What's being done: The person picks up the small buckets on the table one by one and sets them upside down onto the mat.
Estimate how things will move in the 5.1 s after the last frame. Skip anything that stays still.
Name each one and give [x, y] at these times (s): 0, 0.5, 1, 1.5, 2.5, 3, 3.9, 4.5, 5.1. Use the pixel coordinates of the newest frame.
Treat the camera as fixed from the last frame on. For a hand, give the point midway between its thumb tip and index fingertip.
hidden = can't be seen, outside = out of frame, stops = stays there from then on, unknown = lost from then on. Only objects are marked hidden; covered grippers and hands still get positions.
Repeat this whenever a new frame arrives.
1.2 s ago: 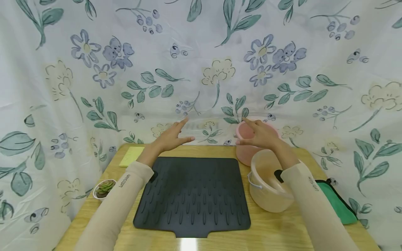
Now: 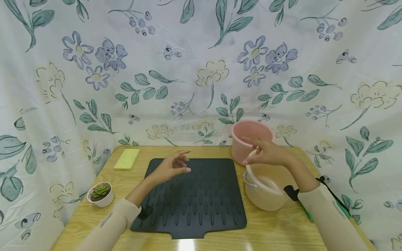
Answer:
cream plastic bucket: [269, 183] [269, 183] [269, 183] [269, 183] [269, 183] [269, 183] [269, 183] [269, 183] [275, 177]
left hand: [185, 159] [186, 174] [186, 189] [186, 199] [181, 214] stops
right hand: [239, 149] [248, 158] [258, 164] [264, 166] [283, 169] [299, 168] [302, 163] [295, 161] [292, 162]

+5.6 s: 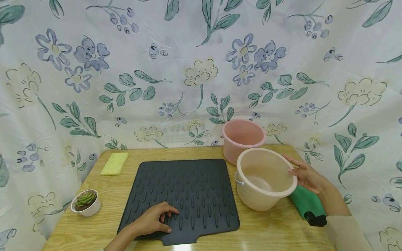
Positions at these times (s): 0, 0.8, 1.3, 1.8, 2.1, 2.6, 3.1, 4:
cream plastic bucket: [265, 179] [263, 177] [257, 176] [251, 175] [247, 174] [239, 175] [232, 178] [221, 176]
right hand: [282, 163] [287, 169] [283, 171] [277, 171] [272, 170] [266, 171] [259, 174] [248, 173]

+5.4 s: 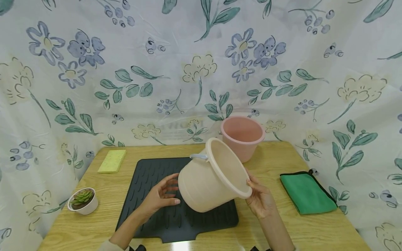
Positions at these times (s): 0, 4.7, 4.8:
cream plastic bucket: [214, 176] [149, 173] [147, 173]
left hand: [175, 186] [115, 173] [113, 172]
right hand: [241, 175] [227, 198] [227, 198]

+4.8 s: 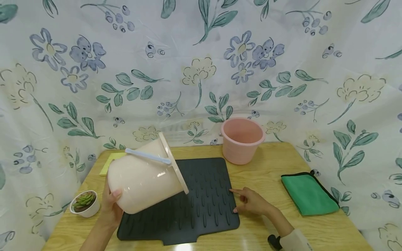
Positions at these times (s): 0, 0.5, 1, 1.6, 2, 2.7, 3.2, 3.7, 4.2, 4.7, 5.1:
cream plastic bucket: [148, 175] [144, 180] [140, 181] [135, 183] [138, 186] [145, 187] [145, 185] stops
left hand: [113, 174] [111, 180] [120, 187] [123, 184] [129, 185] [145, 174] [146, 167] [150, 163] stops

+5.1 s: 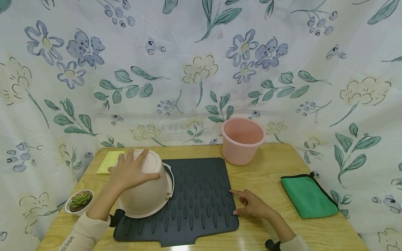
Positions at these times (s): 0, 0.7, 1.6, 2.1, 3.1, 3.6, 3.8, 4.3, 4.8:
left hand: [150, 161] [155, 160] [179, 182] [184, 204] [178, 223] [177, 225] stops
right hand: [227, 201] [227, 201] [227, 201] [227, 201] [233, 192] [240, 176] [245, 166] [258, 149] [262, 143]

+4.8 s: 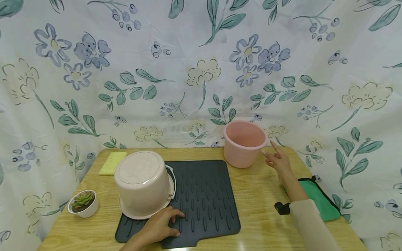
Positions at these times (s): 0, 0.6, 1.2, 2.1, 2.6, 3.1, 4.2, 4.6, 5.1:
pink plastic bucket: [244, 144] [244, 144] [244, 144] [245, 144] [248, 143] [246, 145] [240, 153] [239, 156] [237, 163]
right hand: [264, 146] [265, 140] [264, 140] [261, 140] [266, 141] [265, 144] [263, 156] [264, 161] [266, 169]

